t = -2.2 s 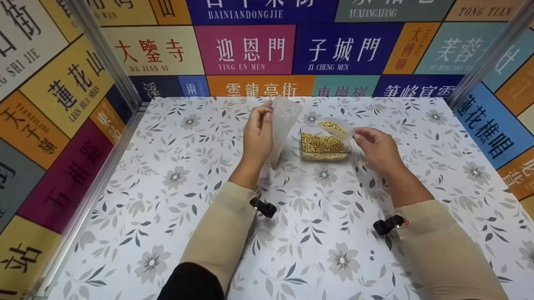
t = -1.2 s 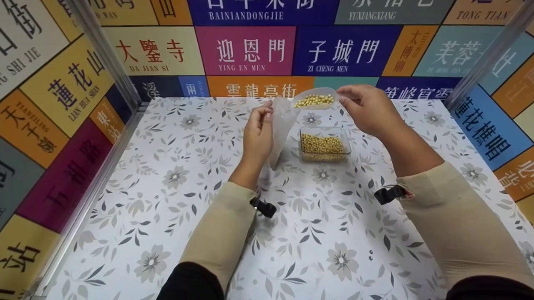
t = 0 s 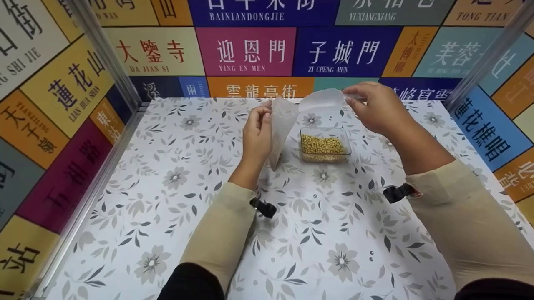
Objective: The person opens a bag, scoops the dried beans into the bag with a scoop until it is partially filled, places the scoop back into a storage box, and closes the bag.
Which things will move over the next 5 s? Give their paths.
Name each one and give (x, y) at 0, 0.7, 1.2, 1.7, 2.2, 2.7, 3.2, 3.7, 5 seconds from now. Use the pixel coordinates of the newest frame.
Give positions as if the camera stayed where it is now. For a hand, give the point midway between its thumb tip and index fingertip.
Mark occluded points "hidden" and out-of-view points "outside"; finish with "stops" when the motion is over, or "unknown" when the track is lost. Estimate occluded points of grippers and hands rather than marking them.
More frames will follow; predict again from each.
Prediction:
translucent plastic scoop: (323, 102) (344, 123) (343, 134) (340, 138) (336, 144) (330, 145) (329, 145) (331, 145) (333, 115)
right hand: (348, 93) (366, 116) (366, 125) (359, 128) (353, 136) (346, 141) (345, 141) (348, 139) (359, 114)

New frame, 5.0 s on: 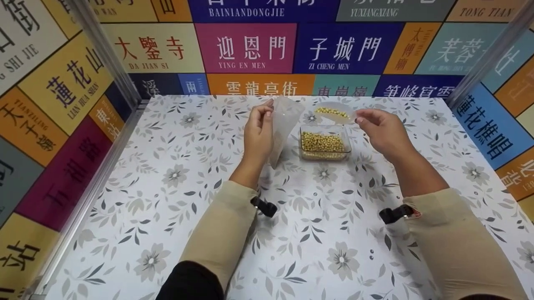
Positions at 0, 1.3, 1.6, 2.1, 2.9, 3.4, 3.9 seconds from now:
translucent plastic scoop: (334, 112) (307, 99) (320, 99) (339, 116) (341, 138) (335, 142) (331, 143)
right hand: (360, 112) (331, 89) (345, 89) (362, 109) (363, 128) (355, 134) (349, 136)

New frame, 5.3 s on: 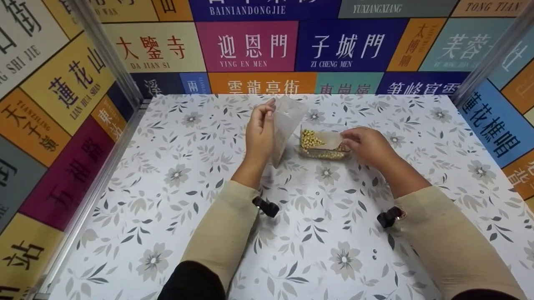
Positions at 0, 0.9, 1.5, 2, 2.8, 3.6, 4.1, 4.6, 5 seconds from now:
translucent plastic scoop: (329, 140) (336, 128) (338, 96) (315, 94) (335, 91) (343, 122) (338, 128) (334, 132) (329, 133)
right hand: (347, 135) (360, 126) (363, 91) (340, 82) (360, 83) (365, 116) (359, 120) (353, 124) (348, 127)

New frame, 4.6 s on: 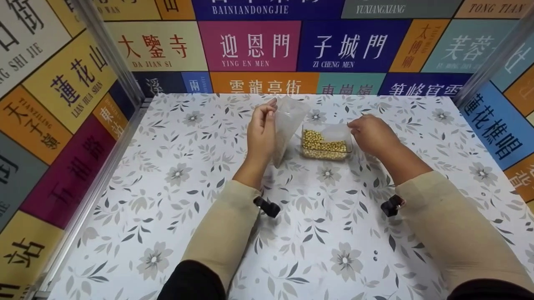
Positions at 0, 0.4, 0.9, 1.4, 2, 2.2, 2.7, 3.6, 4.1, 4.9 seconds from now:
translucent plastic scoop: (335, 133) (330, 134) (324, 136) (324, 136) (329, 134) (332, 132) (334, 125) (315, 98) (309, 96) (342, 103)
right hand: (355, 125) (350, 128) (341, 131) (341, 131) (354, 129) (356, 130) (359, 123) (341, 87) (334, 83) (366, 96)

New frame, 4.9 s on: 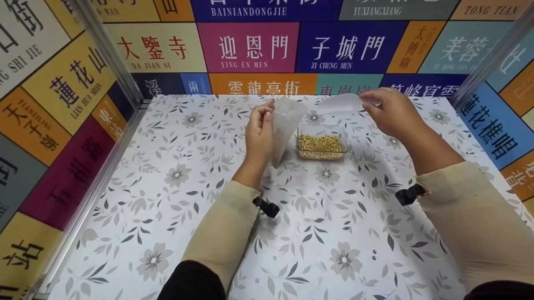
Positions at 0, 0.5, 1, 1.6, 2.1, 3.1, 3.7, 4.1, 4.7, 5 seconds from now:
translucent plastic scoop: (340, 104) (340, 124) (333, 131) (330, 136) (328, 140) (322, 142) (326, 136) (329, 136) (334, 114) (331, 96)
right hand: (364, 97) (362, 118) (355, 122) (349, 127) (345, 132) (339, 135) (349, 131) (353, 132) (359, 109) (356, 91)

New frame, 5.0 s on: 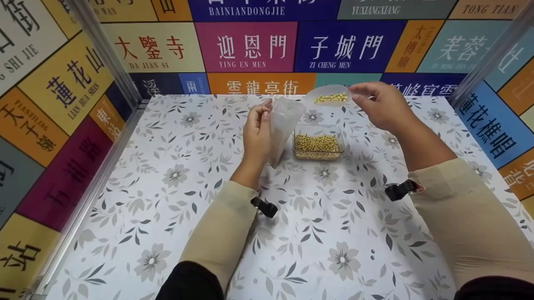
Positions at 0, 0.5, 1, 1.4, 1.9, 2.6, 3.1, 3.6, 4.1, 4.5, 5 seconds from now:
translucent plastic scoop: (330, 96) (309, 96) (311, 95) (324, 95) (339, 115) (333, 138) (329, 141) (322, 143) (318, 143) (319, 143) (324, 137)
right hand: (354, 90) (337, 84) (337, 83) (350, 85) (363, 107) (354, 127) (347, 131) (339, 136) (336, 137) (337, 136) (351, 132)

